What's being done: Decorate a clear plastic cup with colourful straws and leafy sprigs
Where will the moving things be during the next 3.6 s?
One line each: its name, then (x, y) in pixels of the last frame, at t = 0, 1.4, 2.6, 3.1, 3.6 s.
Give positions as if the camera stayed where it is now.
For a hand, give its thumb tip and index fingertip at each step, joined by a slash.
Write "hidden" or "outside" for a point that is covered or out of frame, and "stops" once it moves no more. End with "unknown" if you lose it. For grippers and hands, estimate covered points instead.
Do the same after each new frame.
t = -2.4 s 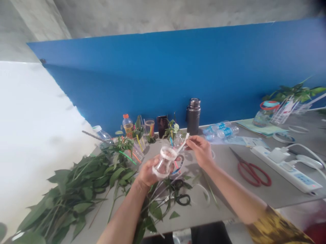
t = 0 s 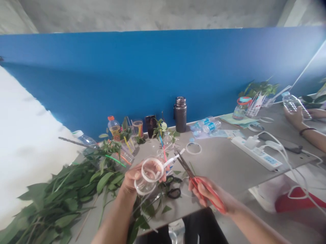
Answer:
clear plastic cup with white tape: (149, 176) (148, 174) (138, 162) (140, 160) (138, 159)
red-handled scissors: (199, 183) (236, 171) (232, 173) stops
left hand: (140, 177)/(160, 171) (137, 174)/(157, 170) (126, 162)/(146, 154) stops
right hand: (198, 184)/(191, 192) (231, 159)/(231, 163) unknown

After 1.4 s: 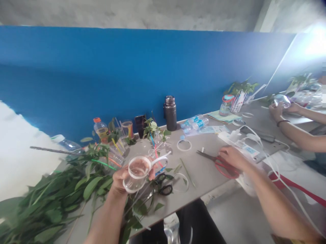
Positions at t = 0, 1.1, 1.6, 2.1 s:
clear plastic cup with white tape: (137, 174) (126, 163) (129, 162) (126, 161)
left hand: (125, 176)/(147, 169) (113, 165)/(135, 155) stops

